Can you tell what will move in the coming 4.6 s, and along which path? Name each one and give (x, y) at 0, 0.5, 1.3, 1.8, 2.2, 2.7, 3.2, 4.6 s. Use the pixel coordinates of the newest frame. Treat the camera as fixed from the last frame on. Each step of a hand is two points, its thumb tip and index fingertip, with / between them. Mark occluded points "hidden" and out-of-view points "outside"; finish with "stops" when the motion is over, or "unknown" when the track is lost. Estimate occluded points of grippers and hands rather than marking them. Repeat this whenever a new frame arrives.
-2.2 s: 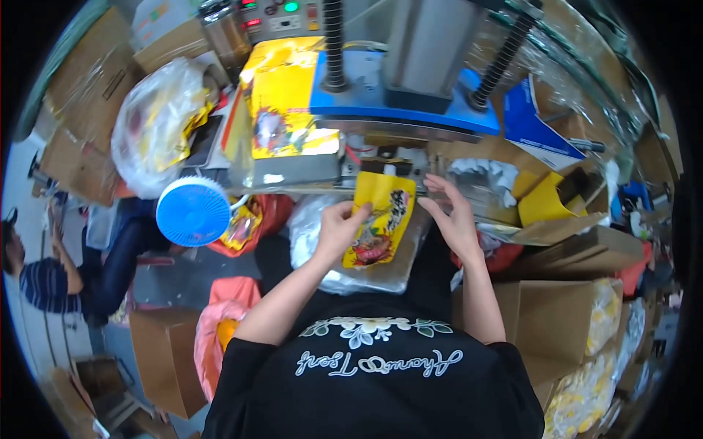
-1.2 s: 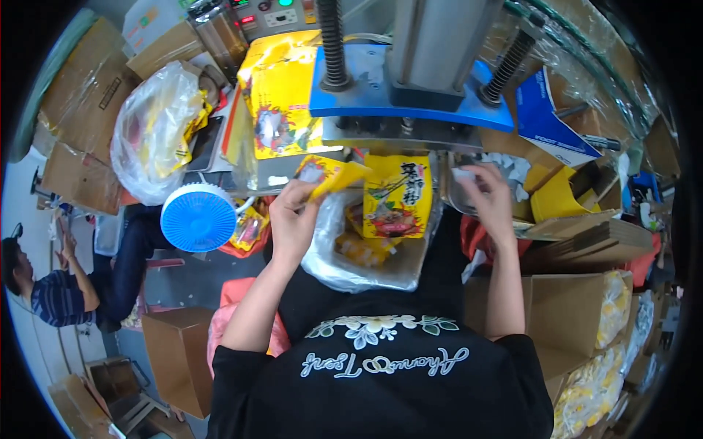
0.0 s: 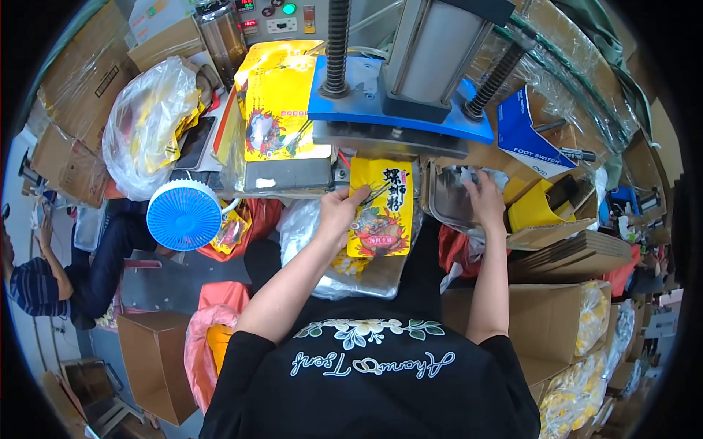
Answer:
yellow printed pouch: (281, 108) (297, 169) (379, 210) (380, 204) (380, 204) (380, 204) hidden hidden
yellow printed pouch: hidden (283, 105) (283, 105) (283, 105) (283, 105) (304, 163) (381, 232) hidden
yellow printed pouch: hidden hidden hidden hidden hidden (289, 105) (289, 105) (372, 231)
white plastic spout: hidden (477, 182) (382, 158) hidden hidden hidden hidden hidden
white plastic spout: hidden hidden hidden hidden hidden (462, 184) (396, 212) hidden
left hand: (367, 187)/(372, 192) (300, 193)/(294, 174) (364, 200)/(366, 203) (327, 160)/(329, 160) (296, 129)/(289, 111) (305, 192)/(307, 182) (363, 234)/(361, 234) (355, 239)/(352, 235)
right hand: (467, 180)/(473, 171) (476, 181)/(475, 173) (448, 186)/(457, 170) (462, 175)/(474, 164) (455, 188)/(458, 177) (460, 189)/(464, 178) (398, 219)/(394, 205) (394, 225)/(392, 210)

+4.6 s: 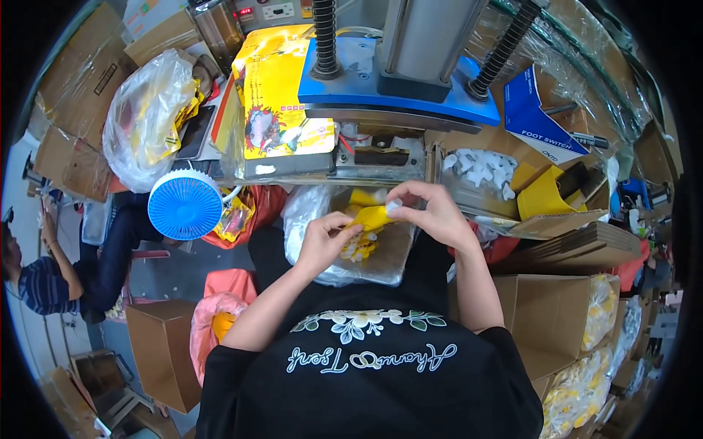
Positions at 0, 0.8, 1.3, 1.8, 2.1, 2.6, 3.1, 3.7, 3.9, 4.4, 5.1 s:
yellow printed pouch: (371, 218) (381, 188) (381, 188) hidden hidden hidden hidden hidden hidden hidden hidden
yellow printed pouch: (281, 101) (281, 101) (338, 188) (382, 199) (375, 195) (384, 193) hidden hidden hidden hidden hidden
yellow printed pouch: hidden hidden (277, 99) (277, 99) (277, 99) (310, 164) (378, 216) (391, 214) (384, 213) (374, 194) (376, 195)
yellow printed pouch: hidden hidden hidden hidden hidden (281, 97) (281, 97) (281, 97) (281, 97) (281, 97) (349, 195)
white plastic spout: hidden (455, 163) (408, 187) (384, 144) hidden hidden hidden hidden hidden hidden hidden
white plastic spout: hidden hidden hidden hidden hidden (467, 172) (394, 193) (408, 178) (400, 168) (391, 167) (379, 167)
white plastic spout: hidden hidden hidden hidden hidden hidden hidden hidden hidden (473, 164) (399, 192)
left hand: (357, 226)/(355, 222) (330, 155)/(315, 135) (340, 204)/(336, 202) (373, 178)/(375, 183) (364, 165)/(365, 168) (301, 183)/(300, 179) (365, 221)/(365, 221) (382, 213)/(383, 215) (378, 204)/(380, 208) (362, 166)/(363, 167) (345, 212)/(342, 208)
right hand: (397, 211)/(394, 196) (451, 168)/(453, 159) (414, 196)/(409, 179) (457, 171)/(461, 154) (466, 184)/(469, 176) (466, 177)/(464, 166) (395, 197)/(394, 184) (414, 181)/(411, 164) (419, 174)/(418, 156) (474, 172)/(480, 162) (410, 199)/(407, 184)

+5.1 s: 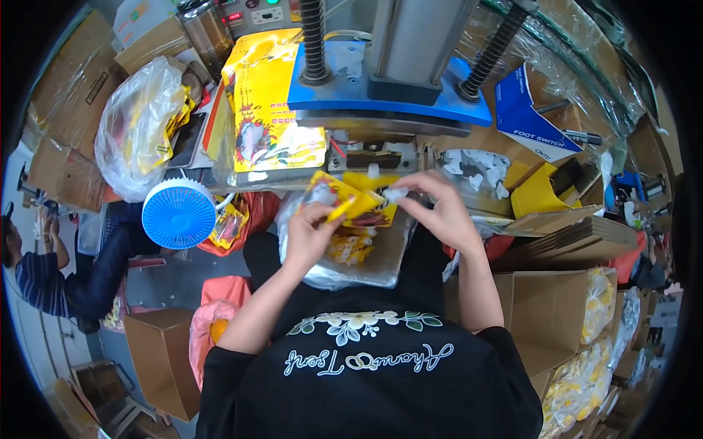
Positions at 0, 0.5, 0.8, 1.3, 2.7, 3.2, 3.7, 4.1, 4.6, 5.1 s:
yellow printed pouch: (344, 199) (379, 200) (371, 199) (378, 194) hidden hidden hidden hidden hidden hidden
yellow printed pouch: (271, 108) (271, 108) (271, 108) (311, 170) (360, 249) (360, 249) (360, 249) (360, 249) (360, 249) hidden
yellow printed pouch: hidden hidden hidden hidden (289, 160) (377, 218) (380, 201) (359, 244) stops
yellow printed pouch: hidden hidden hidden hidden (273, 96) (273, 96) (273, 96) (273, 96) (318, 167) (372, 205)
white plastic spout: (394, 194) (382, 145) hidden hidden hidden hidden hidden hidden hidden hidden
white plastic spout: hidden hidden hidden hidden (453, 173) (393, 196) (385, 146) hidden hidden hidden
white plastic spout: hidden hidden hidden hidden hidden hidden hidden hidden (455, 171) (385, 166)
left hand: (340, 215)/(338, 211) (370, 186)/(373, 188) (359, 173)/(361, 176) (304, 193)/(302, 189) (294, 186)/(292, 177) (362, 223)/(359, 222) (374, 185)/(377, 190) (348, 164)/(345, 161) (304, 189)/(302, 186) (359, 210)/(360, 213)
right hand: (406, 202)/(402, 186) (455, 170)/(459, 154) (459, 169)/(463, 158) (446, 179)/(447, 164) (450, 179)/(450, 166) (394, 203)/(391, 193) (455, 165)/(460, 151) (469, 170)/(474, 159) (454, 174)/(455, 163) (412, 182)/(412, 166)

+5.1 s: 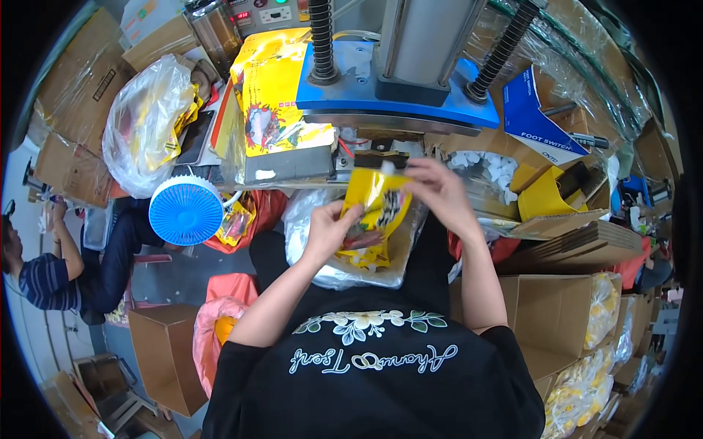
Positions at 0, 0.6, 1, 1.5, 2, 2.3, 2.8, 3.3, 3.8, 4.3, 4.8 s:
yellow printed pouch: (375, 205) (382, 193) (382, 193) (382, 193) (382, 193) hidden hidden hidden hidden hidden hidden
yellow printed pouch: (279, 97) (279, 97) (320, 173) (373, 205) (383, 193) (383, 193) hidden hidden hidden hidden hidden
yellow printed pouch: hidden hidden (275, 95) (275, 95) (275, 95) (292, 162) (378, 215) (383, 200) (384, 198) hidden hidden
yellow printed pouch: hidden hidden hidden hidden hidden (277, 93) (277, 93) (277, 93) (296, 161) (374, 216) (385, 196)
white plastic spout: hidden (457, 161) (430, 171) (383, 154) hidden hidden hidden hidden hidden hidden hidden
white plastic spout: hidden hidden hidden hidden hidden (460, 172) (397, 196) hidden hidden hidden hidden
white plastic spout: hidden hidden hidden hidden hidden hidden hidden hidden (479, 176) (395, 202) hidden
left hand: (362, 210)/(363, 213) (322, 154)/(308, 133) (309, 194)/(308, 190) (365, 197)/(366, 203) (328, 153)/(313, 137) (298, 184)/(293, 175) (361, 219)/(362, 216) (365, 171)/(372, 180) (297, 184)/(291, 170) (358, 228)/(359, 223) (367, 176)/(372, 178)
right hand: (415, 182)/(415, 167) (458, 166)/(463, 155) (430, 179)/(431, 167) (435, 172)/(437, 157) (456, 176)/(452, 164) (460, 177)/(459, 163) (398, 201)/(394, 183) (477, 171)/(482, 160) (478, 178)/(481, 170) (399, 208)/(396, 193) (452, 169)/(451, 156)

